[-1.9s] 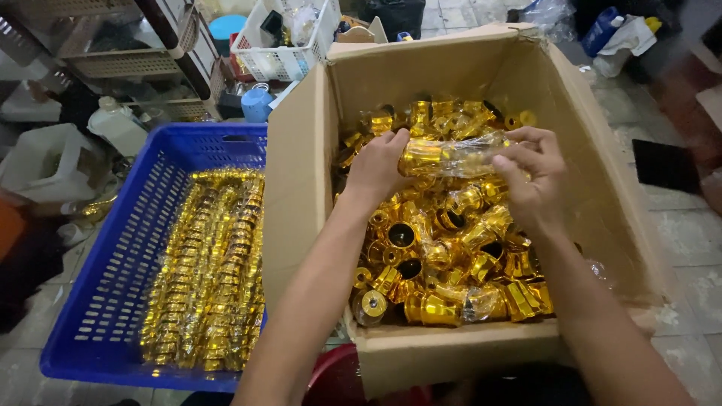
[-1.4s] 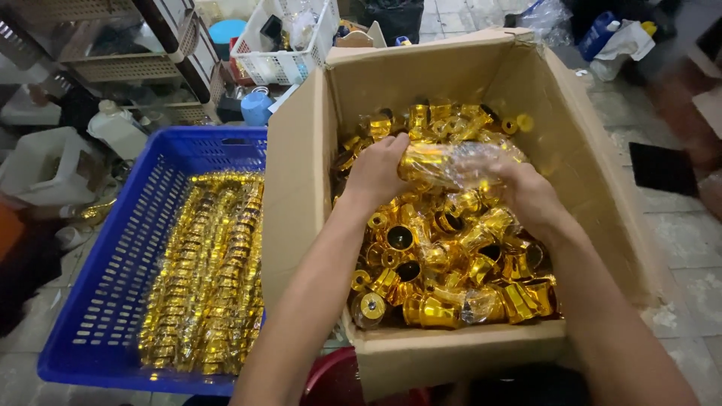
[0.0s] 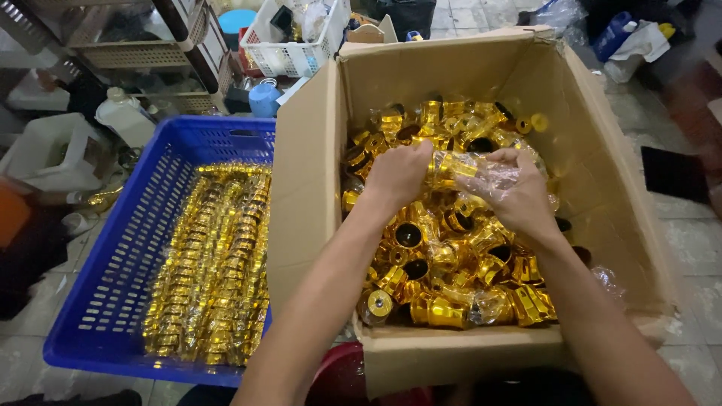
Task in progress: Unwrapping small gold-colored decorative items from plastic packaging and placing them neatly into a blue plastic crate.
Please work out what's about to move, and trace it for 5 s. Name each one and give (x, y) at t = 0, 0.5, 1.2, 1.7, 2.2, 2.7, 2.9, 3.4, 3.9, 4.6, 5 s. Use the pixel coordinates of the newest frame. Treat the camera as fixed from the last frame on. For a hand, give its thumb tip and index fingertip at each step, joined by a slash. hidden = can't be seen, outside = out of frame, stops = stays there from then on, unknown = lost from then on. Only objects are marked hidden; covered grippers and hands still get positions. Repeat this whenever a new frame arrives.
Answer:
clear plastic sleeve with stacked gold cups: (457, 171) (446, 134) (449, 147) (447, 147) (449, 156) (450, 158) (450, 156) (450, 156) (450, 159) (452, 159) (452, 167)
gold decorative cup: hidden (562, 136) (533, 151) (520, 146) (505, 148) (491, 154) (483, 150) (492, 151) (489, 153) (492, 149) (487, 159)
left hand: (416, 178)/(422, 164) (425, 164)/(407, 135) (411, 169)/(408, 140) (411, 170)/(407, 141) (418, 180)/(418, 146) (417, 180)/(425, 146) (423, 185)/(425, 153) (418, 187)/(419, 165) (417, 186)/(419, 175) (440, 190)/(425, 156) (433, 195)/(423, 161)
right hand: (463, 184)/(489, 161) (556, 151)/(581, 141) (527, 165)/(539, 133) (519, 155)/(539, 140) (511, 154)/(514, 167) (521, 152)/(494, 142) (478, 179)/(481, 163) (507, 150)/(496, 160) (482, 166)/(493, 158) (499, 155)/(491, 148) (488, 161)/(486, 164)

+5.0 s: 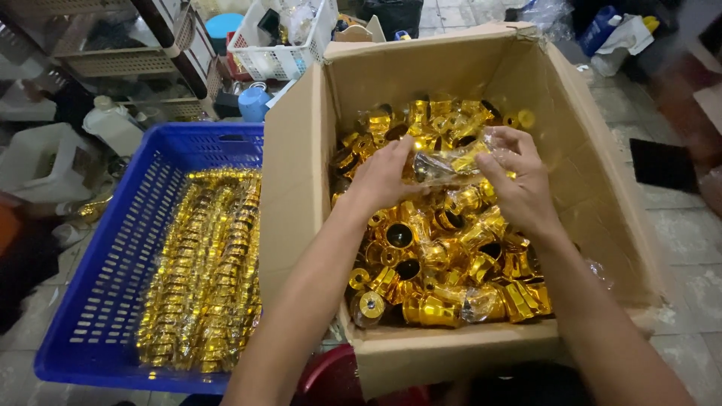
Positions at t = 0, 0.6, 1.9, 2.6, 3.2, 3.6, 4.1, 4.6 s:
gold decorative cup: (474, 156) (471, 158) (465, 153) (458, 157) (451, 156) (446, 164) (452, 161) (449, 169)
left hand: (422, 194)/(412, 160) (423, 191)/(417, 161) (428, 202)/(424, 169) (429, 209)/(426, 178) (425, 210)/(426, 175) (410, 207)/(426, 175) (433, 203)/(439, 167) (433, 206)/(437, 164)
right hand: (474, 158)/(472, 161) (466, 164)/(481, 180) (466, 171)/(463, 166) (464, 164)/(480, 177) (463, 169)/(456, 162) (471, 164)/(461, 160) (481, 156)/(482, 173) (486, 154)/(488, 176)

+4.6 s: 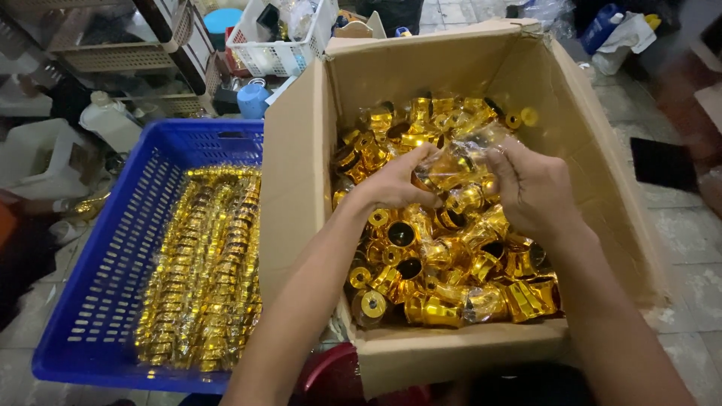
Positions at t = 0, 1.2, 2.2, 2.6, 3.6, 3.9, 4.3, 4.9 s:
clear plastic sleeve with stacked gold cups: (447, 167) (450, 176) (450, 178) (449, 184) (445, 189) (449, 178) (448, 171) (451, 179)
gold decorative cup: (453, 167) (443, 178) (445, 177) (438, 183) hidden hidden (434, 172) (432, 181)
left hand: (436, 204)/(440, 161) (442, 212)/(443, 176) (431, 207)/(428, 183) (432, 212)/(434, 174) (434, 217)/(443, 180) (439, 211)/(440, 175) (427, 203)/(428, 171) (429, 205)/(432, 180)
right hand: (491, 152)/(492, 174) (462, 191)/(476, 179) (471, 199)/(470, 183) (472, 203)/(454, 198) (423, 216)/(430, 203) (449, 191)/(453, 200) (487, 163)/(491, 166) (485, 186)/(486, 179)

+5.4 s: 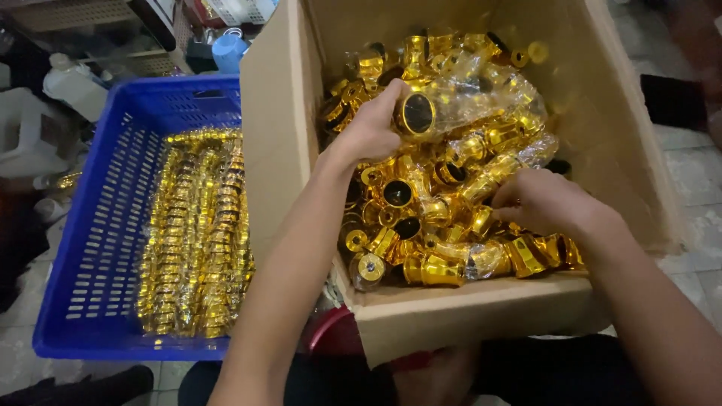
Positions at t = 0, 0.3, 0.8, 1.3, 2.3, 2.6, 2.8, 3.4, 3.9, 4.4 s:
clear plastic sleeve with stacked gold cups: (442, 111) (442, 113) (437, 119) (441, 121) (446, 136) (449, 137) (449, 140) (455, 127) (453, 136) (460, 155)
gold decorative cup: (419, 114) (418, 117) (413, 120) (414, 122) (431, 137) (435, 142) hidden hidden hidden hidden
gold decorative cup: (481, 220) (474, 219) (541, 105) (498, 115) (480, 117) (477, 124) (456, 138) (467, 122) (461, 133) (462, 154)
left hand: (396, 146)/(410, 110) (392, 144)/(417, 106) (390, 146)/(408, 112) (394, 151)/(410, 112) (416, 166)/(438, 133) (422, 174)/(439, 136) (421, 170)/(436, 137) (450, 159)/(447, 128) (443, 176)/(440, 135) (460, 201)/(467, 151)
right hand: (495, 214)/(496, 218) (491, 222)/(493, 222) (562, 123)/(581, 105) (504, 142)/(508, 141) (474, 150)/(483, 133) (510, 125)/(494, 131) (478, 165)/(475, 125) (475, 154)/(482, 139) (481, 125)/(489, 130) (466, 120)/(472, 120)

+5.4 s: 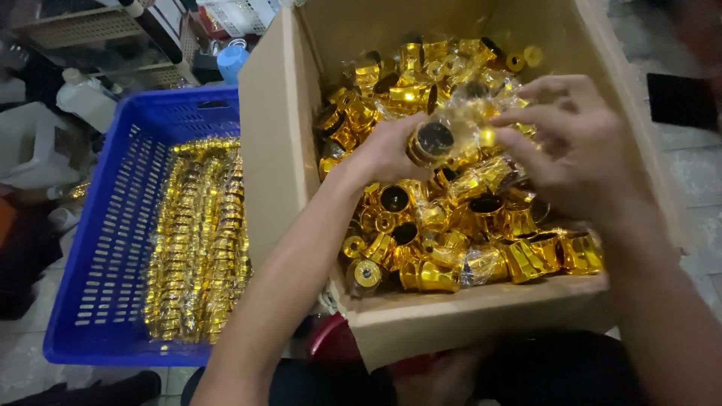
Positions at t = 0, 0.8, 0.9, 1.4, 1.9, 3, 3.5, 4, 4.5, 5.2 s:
clear plastic sleeve with stacked gold cups: (440, 135) (429, 121) (433, 132) (444, 142) (436, 133) (443, 141) (443, 143) (441, 144) (441, 146) (450, 148)
gold decorative cup: (433, 140) (420, 126) (424, 136) (433, 147) (425, 138) (436, 144) (436, 145) (434, 146) hidden hidden
gold decorative cup: hidden hidden (534, 161) (527, 142) (527, 120) (505, 124) (498, 124) (464, 131) (460, 136) (459, 138)
left hand: (425, 181)/(442, 129) (416, 170)/(423, 113) (417, 173)/(429, 118) (422, 176)/(428, 140) (418, 170)/(416, 133) (424, 174)/(428, 132) (426, 178)/(428, 134) (433, 175)/(439, 137) (437, 180)/(444, 143) (433, 191)/(460, 131)
right hand: (499, 144)/(497, 129) (518, 180)/(499, 188) (510, 156)/(507, 169) (510, 134)/(506, 128) (544, 109)/(538, 98) (506, 123)/(528, 136) (494, 131)/(503, 136) (486, 142)/(471, 126) (464, 158)/(466, 136) (483, 134)/(485, 124)

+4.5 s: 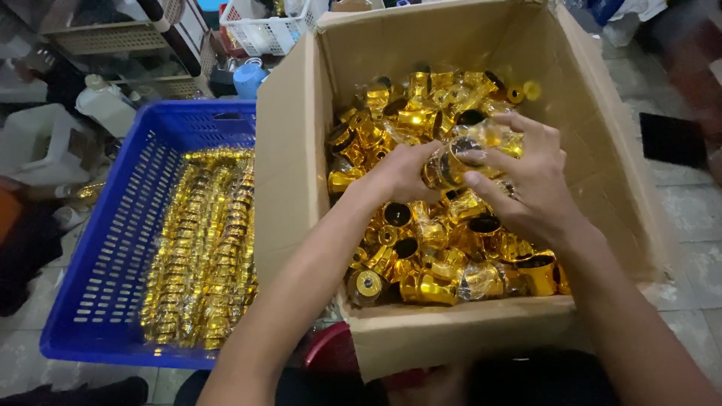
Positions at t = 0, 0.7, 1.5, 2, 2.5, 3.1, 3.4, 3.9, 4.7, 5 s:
clear plastic sleeve with stacked gold cups: (444, 166) (452, 168) (443, 150) (434, 148) (434, 149) (453, 159) stops
gold decorative cup: (463, 157) (461, 159) (445, 141) (436, 141) (434, 143) (452, 158) (456, 160) hidden hidden hidden
gold decorative cup: hidden hidden hidden hidden (513, 197) (512, 136) (504, 139) (472, 147) (466, 147) (464, 150)
left hand: (439, 198)/(447, 164) (435, 207)/(462, 154) (433, 194)/(444, 124) (423, 191)/(424, 122) (421, 190)/(419, 134) (429, 196)/(435, 153) (428, 196)/(438, 151) (428, 193)/(442, 149) (435, 206)/(450, 145) (437, 210)/(448, 141)
right hand: (465, 176)/(468, 157) (483, 156)/(485, 147) (500, 202)/(499, 196) (507, 256)/(511, 241) (511, 209)/(513, 200) (497, 154)/(516, 159) (489, 150)/(506, 158) (489, 150)/(469, 166) (476, 167)/(476, 153) (477, 159)/(478, 153)

